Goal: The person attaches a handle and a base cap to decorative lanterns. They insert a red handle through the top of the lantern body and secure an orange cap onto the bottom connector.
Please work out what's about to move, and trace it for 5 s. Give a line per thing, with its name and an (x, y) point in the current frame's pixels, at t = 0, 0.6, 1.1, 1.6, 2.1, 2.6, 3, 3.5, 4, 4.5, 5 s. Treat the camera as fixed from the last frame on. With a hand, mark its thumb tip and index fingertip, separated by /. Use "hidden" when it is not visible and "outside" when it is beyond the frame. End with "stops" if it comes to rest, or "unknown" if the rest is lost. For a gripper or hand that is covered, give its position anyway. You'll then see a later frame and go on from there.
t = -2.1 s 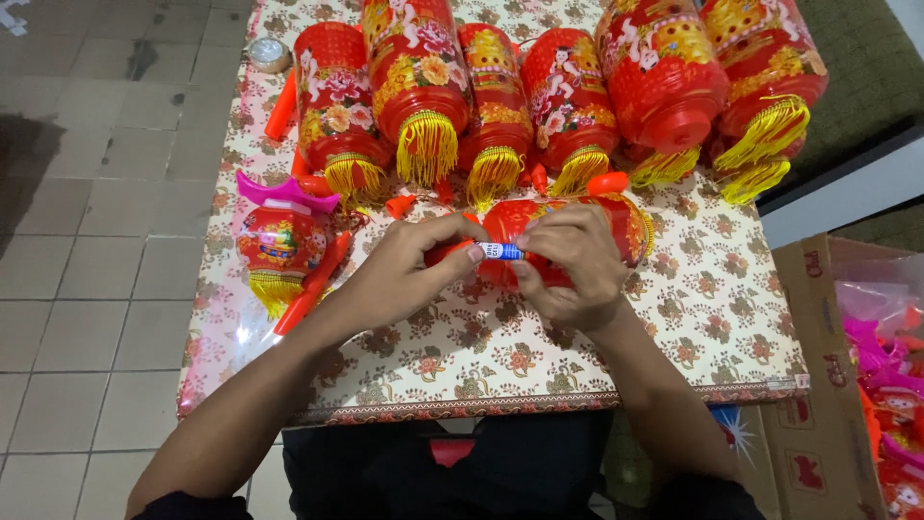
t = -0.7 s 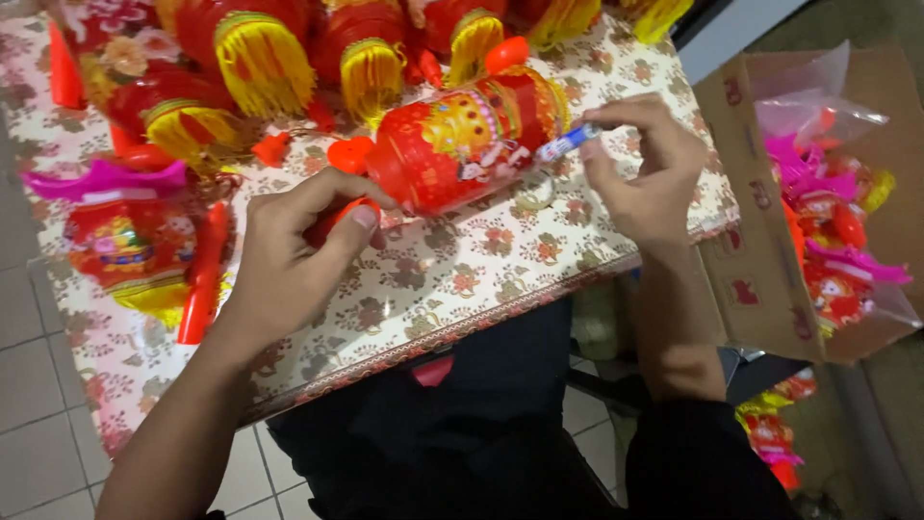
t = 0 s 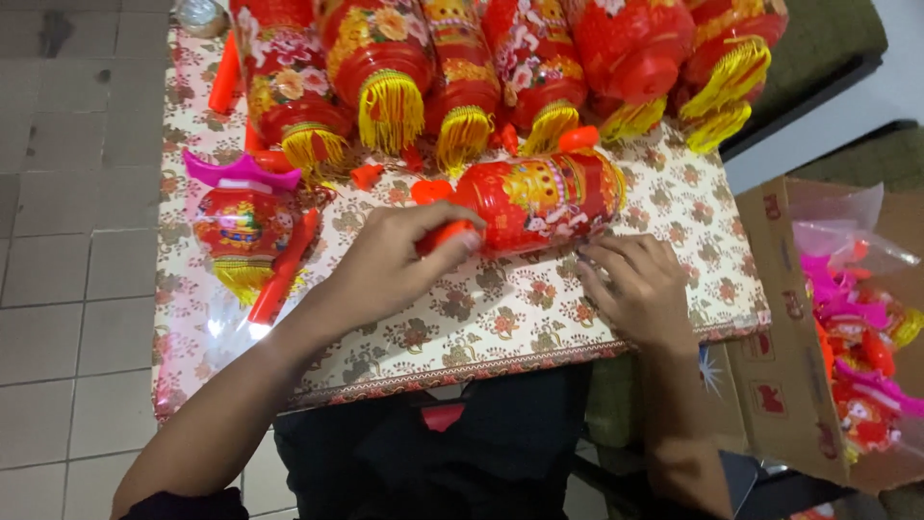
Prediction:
red lantern with yellow tassel and orange cap: (537, 199) (537, 199) (537, 199) (537, 199) (537, 199) (537, 199) (537, 199) (568, 201) (549, 213) (547, 205) (490, 179)
orange-red tube handle: (448, 235) (418, 206) (464, 230) (452, 254) (465, 247) (464, 250) (379, 185) (369, 199) (380, 200) (378, 193) (378, 214)
blue and white battery: (592, 238) (585, 256) stops
blue and white battery: hidden hidden (523, 242) (616, 249) (587, 261) stops
left hand: (473, 242)/(482, 234) (475, 251)/(493, 250) (466, 236)/(478, 218) (478, 261)/(468, 229) (483, 258)/(480, 235) (485, 263)/(484, 237) (389, 170)/(406, 166) (385, 221)/(374, 211) (396, 206)/(375, 199) (398, 210)/(380, 202) (433, 244)/(430, 191)
right hand: (577, 264)/(585, 254) (484, 272)/(473, 249) (541, 250)/(535, 231) (610, 257)/(616, 244) (573, 277)/(584, 258) (583, 265)/(600, 244) (410, 222)/(464, 74) (427, 224)/(425, 191) (423, 264)/(425, 229) (432, 236)/(430, 217) (433, 197)/(436, 171)

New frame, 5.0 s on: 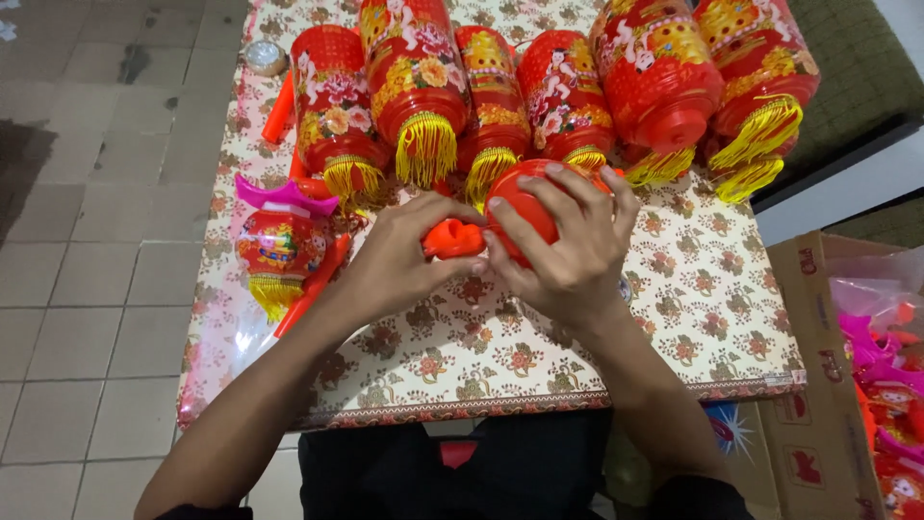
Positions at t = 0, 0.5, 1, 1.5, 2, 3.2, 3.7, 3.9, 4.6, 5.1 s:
red lantern with yellow tassel and orange cap: (541, 214) (570, 204) (548, 217) (541, 230) (569, 252) (564, 235) (569, 234) (564, 237) (571, 247) (554, 250)
orange-red tube handle: (436, 240) (425, 233) (403, 231) (440, 263) (442, 229) (440, 262) (458, 237) (456, 248) (447, 261) (454, 234)
left hand: (484, 270)/(484, 222) (439, 273)/(440, 250) (457, 222)/(453, 238) (490, 319)/(463, 278) (458, 224)/(449, 227) (445, 257)/(453, 272) (461, 256)/(469, 231) (451, 256)/(451, 248) (457, 278)/(478, 243) (428, 244)/(457, 214)
right hand: (488, 227)/(492, 204) (529, 212)/(544, 186) (494, 232)/(506, 193) (455, 307)/(468, 279) (484, 270)/(486, 242) (467, 277)/(460, 266) (480, 257)/(480, 229) (463, 268)/(462, 246) (486, 270)/(487, 240) (500, 264)/(506, 233)

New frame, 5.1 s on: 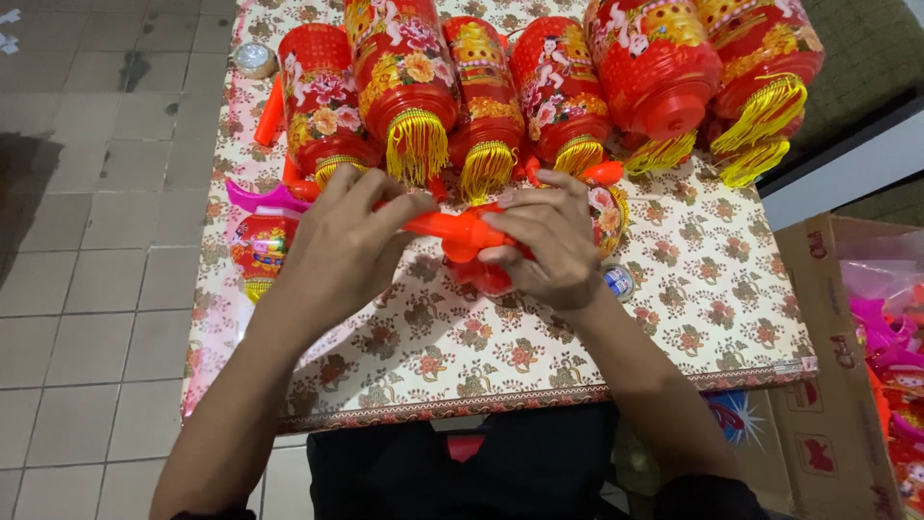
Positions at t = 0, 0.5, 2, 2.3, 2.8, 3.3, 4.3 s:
red lantern with yellow tassel and orange cap: (541, 238) (544, 239) (549, 239) (550, 236) (559, 238) (553, 238) (532, 255)
orange-red tube handle: (433, 225) (432, 221) (443, 217) (446, 225) (447, 212) (445, 224) (440, 225)
left hand: (409, 237)/(435, 205) (428, 233)/(425, 207) (438, 224)/(427, 172) (440, 235)/(433, 207) (433, 217)/(429, 190) (428, 223)/(425, 212) (429, 240)/(415, 221)
right hand: (481, 255)/(487, 222) (489, 242)/(497, 212) (486, 238)/(495, 211) (485, 247)/(493, 218) (472, 230)/(481, 217) (495, 235)/(491, 215) (483, 252)/(483, 182)

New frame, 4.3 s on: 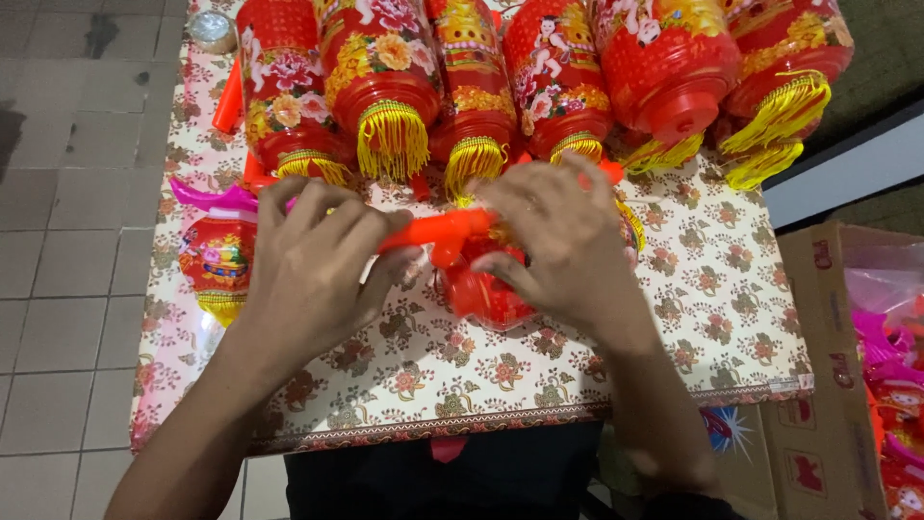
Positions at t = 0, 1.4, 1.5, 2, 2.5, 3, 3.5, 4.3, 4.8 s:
red lantern with yellow tassel and orange cap: (527, 267) (519, 198) (519, 191) (474, 200) (489, 163) (485, 168) (443, 186) (495, 169) (491, 185)
orange-red tube handle: (426, 231) (374, 147) (374, 145) (385, 157) (398, 151) (395, 146) (360, 128) (411, 134) (415, 145)
left hand: (414, 246)/(398, 226) (354, 175)/(402, 189) (363, 179)/(404, 186) (444, 225)/(380, 123) (458, 245)/(361, 111) (412, 204)/(375, 122) (371, 173)/(372, 111) (316, 176)/(342, 86) (419, 210)/(392, 110)
right hand: (473, 264)/(475, 183) (571, 228)/(519, 125) (594, 222)/(519, 127) (571, 201)/(498, 157) (523, 241)/(571, 122) (514, 236)/(565, 123) (452, 285)/(524, 132) (603, 196)/(638, 103) (544, 238)/(602, 123)

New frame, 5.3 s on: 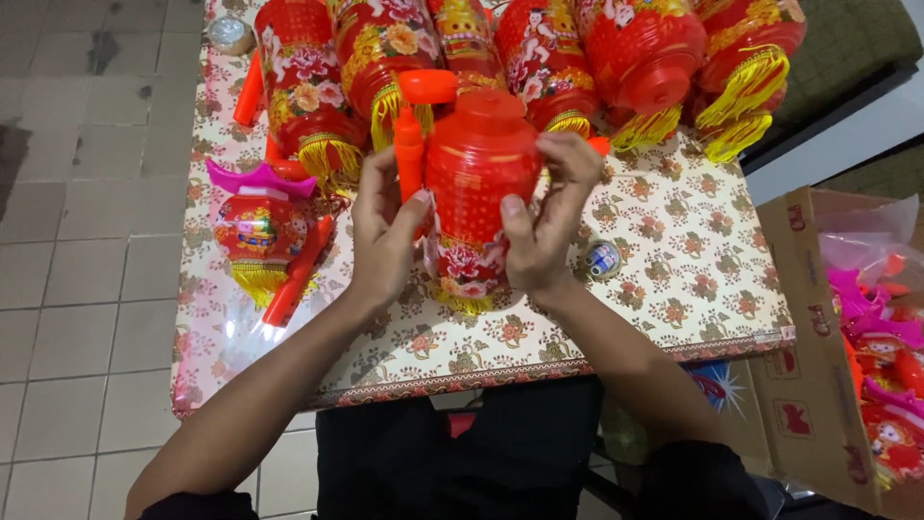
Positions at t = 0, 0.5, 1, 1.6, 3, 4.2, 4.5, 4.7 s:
red lantern with yellow tassel and orange cap: (479, 199) (482, 209) (473, 212) (483, 204) (483, 207) (481, 201) (489, 196) (492, 180)
orange-red tube handle: (410, 162) (412, 172) (424, 174) (414, 167) (447, 194) (427, 176) (425, 161) (421, 162)
left hand: (423, 191)/(412, 142) (421, 187)/(427, 158) (414, 184)/(413, 137) (410, 180)/(412, 147) (465, 208)/(437, 155) (459, 211)/(411, 176) (484, 257)/(415, 160) (479, 252)/(413, 156)
right hand: (503, 195)/(545, 139) (504, 207)/(528, 162) (527, 210)/(558, 180) (509, 166)/(536, 115) (483, 189)/(488, 170) (500, 151)/(531, 99) (527, 167)/(548, 124) (546, 188)/(570, 153)

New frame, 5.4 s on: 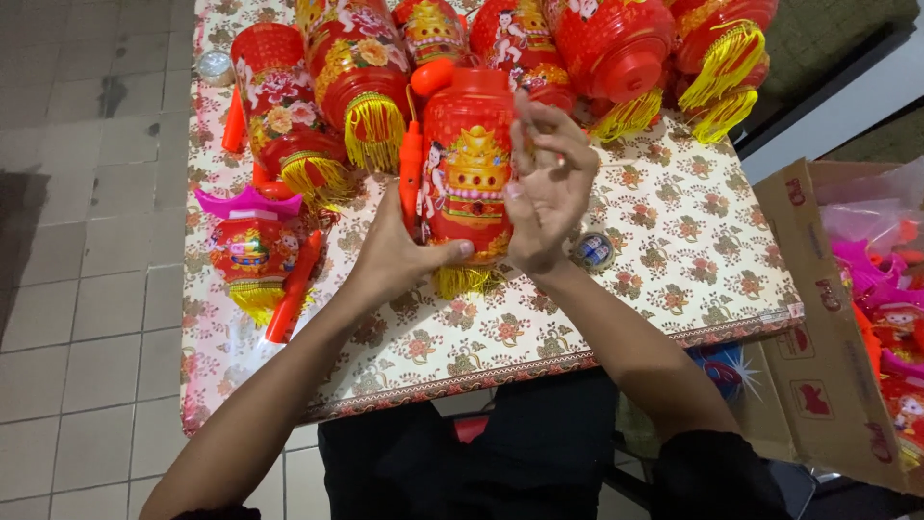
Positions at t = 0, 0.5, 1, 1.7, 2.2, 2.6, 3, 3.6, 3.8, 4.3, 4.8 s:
red lantern with yellow tassel and orange cap: (471, 166) (447, 128) (441, 136) (473, 152) (412, 150) (449, 159) (386, 136) (451, 162) (436, 161) (403, 171) (447, 176)
orange-red tube handle: (411, 173) (370, 162) (334, 157) (378, 176) (335, 158) (357, 165) (303, 148) (363, 172) (349, 171) (322, 161) (356, 166)
left hand: (479, 242)/(427, 182) (452, 236)/(381, 149) (332, 171)/(354, 138) (443, 232)/(377, 138) (383, 217)/(380, 175) (412, 221)/(367, 142) (345, 174)/(342, 139) (412, 222)/(384, 176) (438, 261)/(376, 164) (390, 240)/(354, 143) (429, 246)/(380, 162)
right hand: (499, 186)/(540, 139) (509, 169)/(524, 99) (481, 192)/(508, 117) (521, 151)/(535, 86) (470, 270)/(418, 212) (483, 192)/(526, 86) (427, 289)/(396, 192) (487, 197)/(527, 91) (452, 222)/(519, 102) (460, 244)/(445, 150) (511, 202)/(529, 96)

